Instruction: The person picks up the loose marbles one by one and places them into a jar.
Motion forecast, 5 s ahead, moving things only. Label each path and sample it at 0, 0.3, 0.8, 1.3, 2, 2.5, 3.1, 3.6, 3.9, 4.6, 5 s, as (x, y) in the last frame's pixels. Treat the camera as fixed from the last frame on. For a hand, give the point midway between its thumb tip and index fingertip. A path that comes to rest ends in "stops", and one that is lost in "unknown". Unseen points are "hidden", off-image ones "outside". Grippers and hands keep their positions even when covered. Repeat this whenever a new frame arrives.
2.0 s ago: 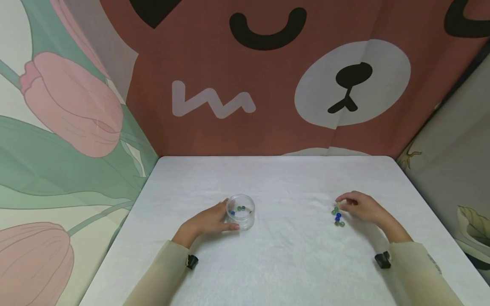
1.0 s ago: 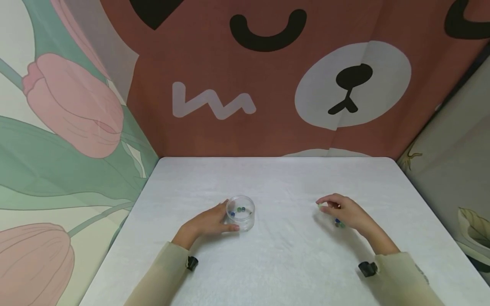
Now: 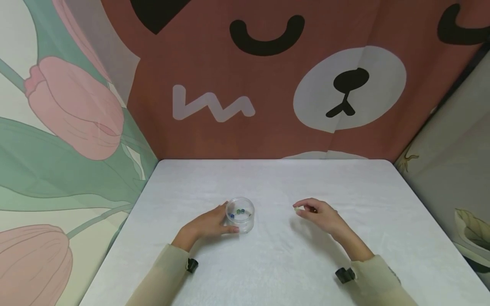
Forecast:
clear pale marble: (296, 209) (287, 208) (273, 208) (261, 209) (248, 207) (244, 209) (243, 209) (243, 209) hidden hidden hidden
right hand: (298, 210) (289, 210) (275, 210) (262, 211) (250, 209) (246, 210) (245, 210) (244, 210) (244, 209) (257, 203) (271, 204)

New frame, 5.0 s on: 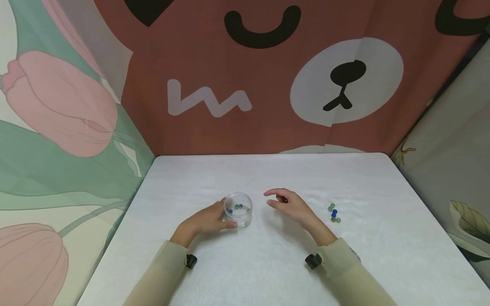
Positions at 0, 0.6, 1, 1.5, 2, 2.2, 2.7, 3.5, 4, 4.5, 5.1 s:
green glass marble: (332, 205) (332, 205) (332, 205) (332, 205) (332, 205) (332, 205) (332, 205) (333, 206) (334, 206) (332, 204) (321, 201)
right hand: (268, 199) (292, 197) (308, 195) (324, 196) (333, 199) (335, 202) (336, 206) (336, 208) (337, 208) (335, 204) (322, 202)

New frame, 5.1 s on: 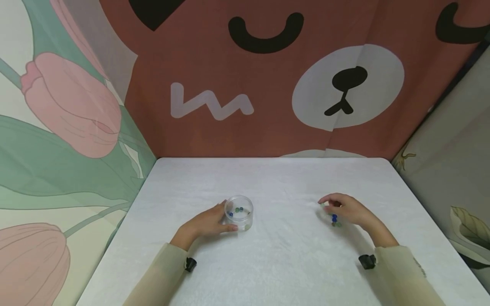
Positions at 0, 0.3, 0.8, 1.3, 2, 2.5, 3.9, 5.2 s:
green glass marble: (322, 205) (314, 204) (301, 206) (287, 205) (272, 205) (259, 204) (242, 207) (245, 210)
right hand: (323, 206) (316, 204) (302, 207) (288, 206) (274, 207) (261, 204) (243, 209) (264, 204)

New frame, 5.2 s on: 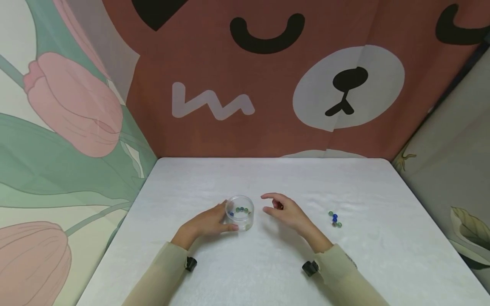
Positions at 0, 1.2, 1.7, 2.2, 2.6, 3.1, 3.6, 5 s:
green glass marble: (339, 225) (339, 225) (339, 225) (339, 225) (339, 225) (339, 225) (339, 225) (320, 218)
right hand: (264, 204) (294, 210) (311, 213) (326, 217) (336, 219) (341, 224) (340, 225) (321, 219)

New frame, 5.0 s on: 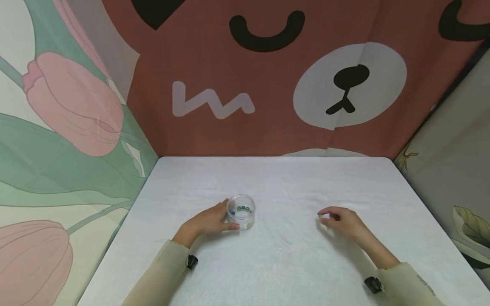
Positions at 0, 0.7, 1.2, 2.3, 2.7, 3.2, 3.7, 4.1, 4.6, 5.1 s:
green glass marble: (320, 217) (297, 212) (279, 209) (249, 206) (244, 205) (244, 205) (244, 207) (244, 209) stops
right hand: (321, 218) (299, 214) (281, 211) (251, 208) (245, 207) (244, 207) (244, 205) (247, 204) (258, 205) (268, 206)

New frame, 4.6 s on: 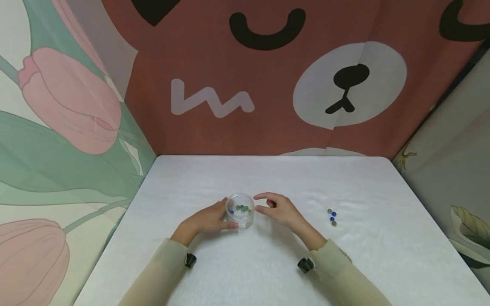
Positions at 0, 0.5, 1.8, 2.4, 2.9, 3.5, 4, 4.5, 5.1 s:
green glass marble: (329, 211) (329, 211) (329, 211) (329, 211) (329, 211) (330, 211) (328, 209) (318, 205) (303, 205)
right hand: (257, 204) (267, 206) (314, 208) (330, 210) (331, 211) (331, 212) (328, 207) (319, 205) (303, 205)

